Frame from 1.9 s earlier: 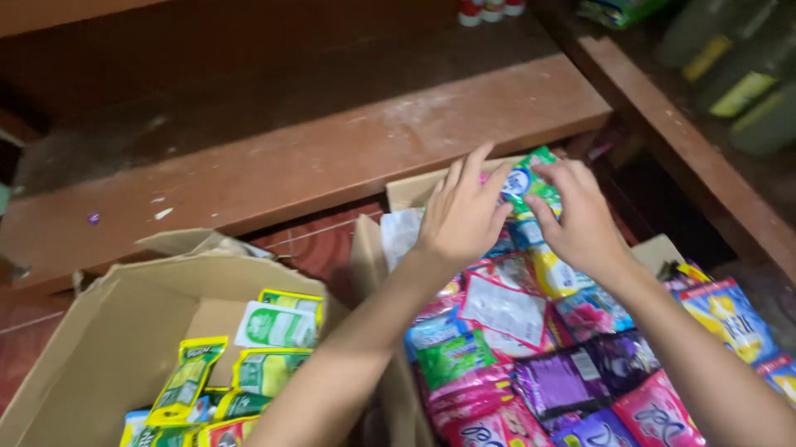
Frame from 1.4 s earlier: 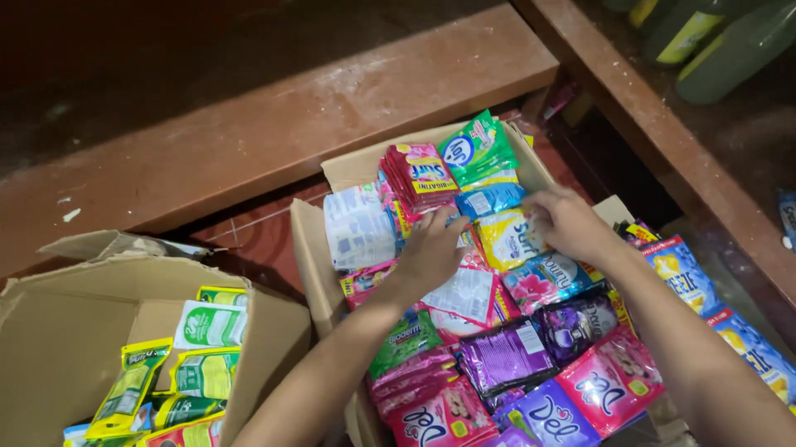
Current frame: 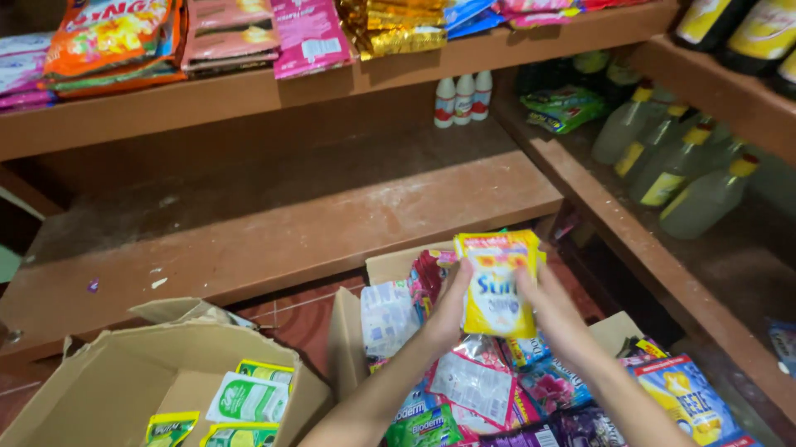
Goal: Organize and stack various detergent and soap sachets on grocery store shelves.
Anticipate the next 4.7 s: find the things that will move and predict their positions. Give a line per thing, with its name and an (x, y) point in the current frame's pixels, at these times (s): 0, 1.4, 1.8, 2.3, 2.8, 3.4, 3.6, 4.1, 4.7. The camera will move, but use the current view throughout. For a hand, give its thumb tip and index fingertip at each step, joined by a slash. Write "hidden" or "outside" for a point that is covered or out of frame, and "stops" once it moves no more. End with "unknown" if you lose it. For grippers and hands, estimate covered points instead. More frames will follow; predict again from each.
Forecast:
yellow Surf sachet bundle: (499, 283) (231, 269) outside outside outside stops
left hand: (464, 261)/(488, 256) (210, 284)/(202, 247) outside outside outside (363, 246)/(370, 231) (414, 225)/(421, 225) (424, 288)/(423, 281) (429, 287)/(426, 291)
right hand: (523, 269)/(518, 253) (248, 281)/(276, 224) outside outside (14, 183)/outside (399, 253)/(403, 219) (473, 258)/(478, 232) (496, 298)/(500, 294) (458, 297)/(470, 271)

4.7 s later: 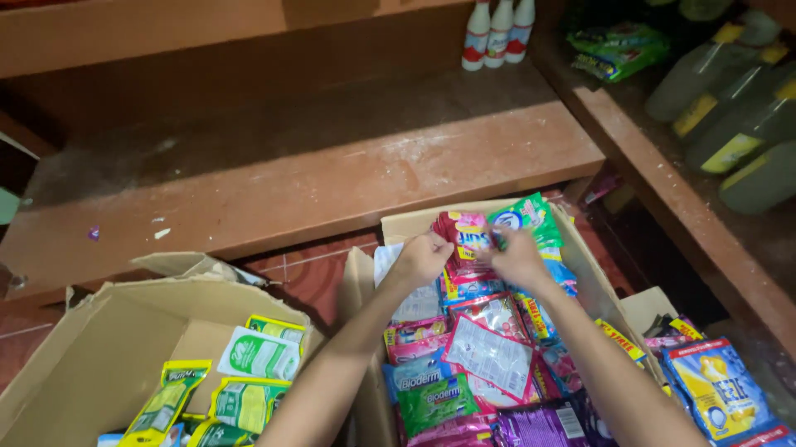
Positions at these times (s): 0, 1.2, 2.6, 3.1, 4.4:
pink Surf sachet strip: (465, 242) (485, 261) (527, 228) (527, 237) (551, 218)
left hand: (450, 246)/(446, 249) (475, 234)/(464, 232) (503, 231)/(500, 227) (511, 247)/(522, 237) (511, 255)/(511, 230)
right hand: (479, 257)/(494, 230) (535, 284)/(508, 275) (562, 187)/(546, 188) (585, 174)/(547, 179) (576, 187)/(600, 123)

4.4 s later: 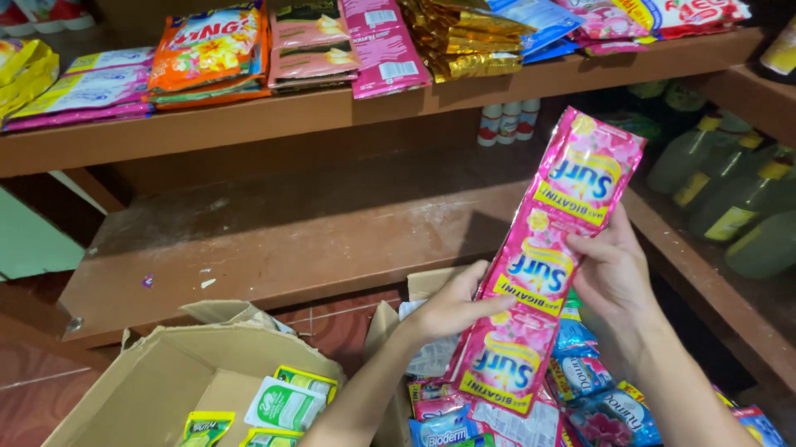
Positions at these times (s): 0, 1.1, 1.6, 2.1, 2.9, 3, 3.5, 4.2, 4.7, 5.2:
pink Surf sachet strip: (544, 263) (469, 287) (471, 268) (491, 293) (502, 242) (482, 246) (430, 247) (385, 257) (444, 289) (450, 267)
left hand: (511, 299)/(512, 275) (445, 257)/(456, 254) (449, 226)/(450, 210) (463, 230)/(484, 221) (457, 226)/(446, 223) (466, 228)/(463, 222) (398, 216)/(409, 213) (314, 210)/(339, 197) (369, 221)/(414, 237) (392, 216)/(427, 206)
right hand: (568, 237)/(587, 182) (550, 299)/(555, 262) (496, 333)/(493, 324) (521, 280)/(511, 282) (515, 246)/(518, 236) (497, 264)/(506, 254) (475, 332)/(476, 310) (499, 321)/(482, 288) (524, 271)/(519, 263) (523, 264)/(517, 245)

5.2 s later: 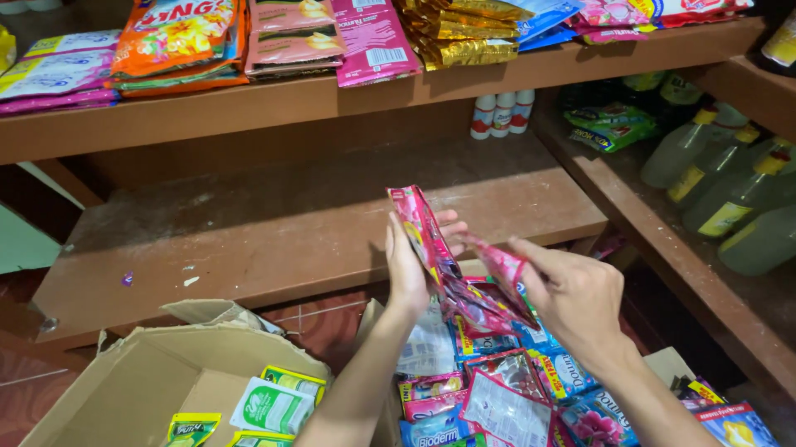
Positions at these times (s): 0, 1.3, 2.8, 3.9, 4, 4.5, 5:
pink Surf sachet strip: (448, 267) (490, 266) (387, 32) (376, 40) hidden hidden hidden
red Surf sachet strip: (504, 371) (504, 371) (504, 371) (504, 371) (504, 371) (496, 357) (533, 303)
left hand: (389, 213)/(424, 203) (490, 247)/(462, 197) outside (488, 164)/(487, 140) (486, 235)/(486, 220) (463, 330)/(472, 321) (522, 345)/(501, 270)
right hand: (522, 264)/(516, 245) (501, 274)/(505, 230) (394, 131)/(381, 81) (505, 227)/(512, 195) (502, 247)/(507, 218) (509, 358)/(508, 330) (534, 265)/(540, 266)

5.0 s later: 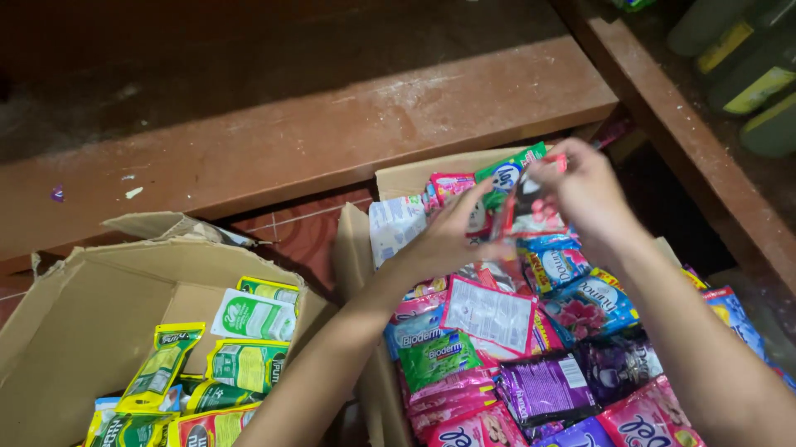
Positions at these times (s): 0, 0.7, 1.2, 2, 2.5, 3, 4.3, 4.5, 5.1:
red Surf sachet strip: (522, 211) (456, 122) (434, 151) (344, 128) (508, 155) (449, 192) (478, 142) (463, 137) (494, 182)
left hand: (508, 254)/(490, 177) (412, 75)/(480, 58) (396, 120)/(378, 85) (288, 63)/(270, 23) (447, 164)/(463, 143) (372, 131)/(433, 115) (483, 165)/(480, 114) (474, 146)/(472, 104) (431, 135)/(444, 116)
right hand: (526, 170)/(533, 171) (512, 210)/(507, 116) (533, 187)/(513, 159) (491, 248)/(478, 238) (576, 164)/(540, 87) (481, 211)/(478, 191) (513, 161)/(529, 144) (519, 157)/(537, 142) (517, 178)/(520, 98)

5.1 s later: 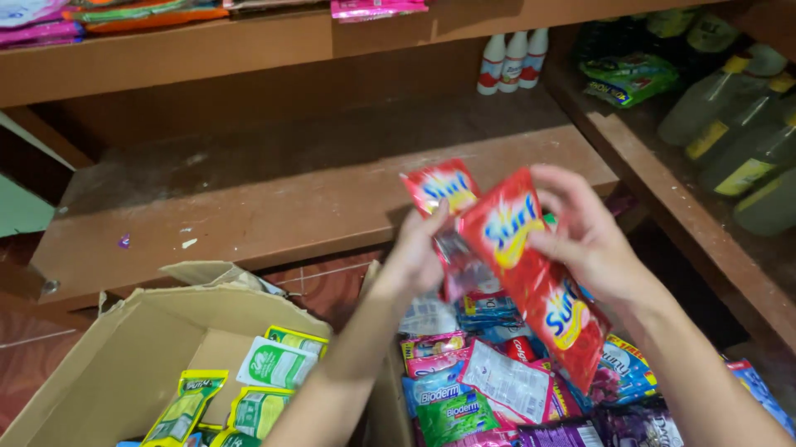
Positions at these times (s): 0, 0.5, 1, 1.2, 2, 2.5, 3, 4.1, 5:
red Surf sachet strip: (510, 248) (492, 225) (453, 226) (453, 218) outside outside outside outside hidden
left hand: (448, 204)/(459, 188) (476, 208)/(494, 193) (420, 180)/(425, 168) (425, 207)/(384, 187) outside outside outside (472, 192)/(473, 180) (444, 302)/(455, 284)
right hand: (525, 243)/(524, 178) (516, 220)/(533, 191) (482, 270)/(484, 239) (475, 260)/(477, 229) outside (412, 25)/outside (403, 31)/outside (527, 187)/(538, 161) (506, 308)/(505, 282)

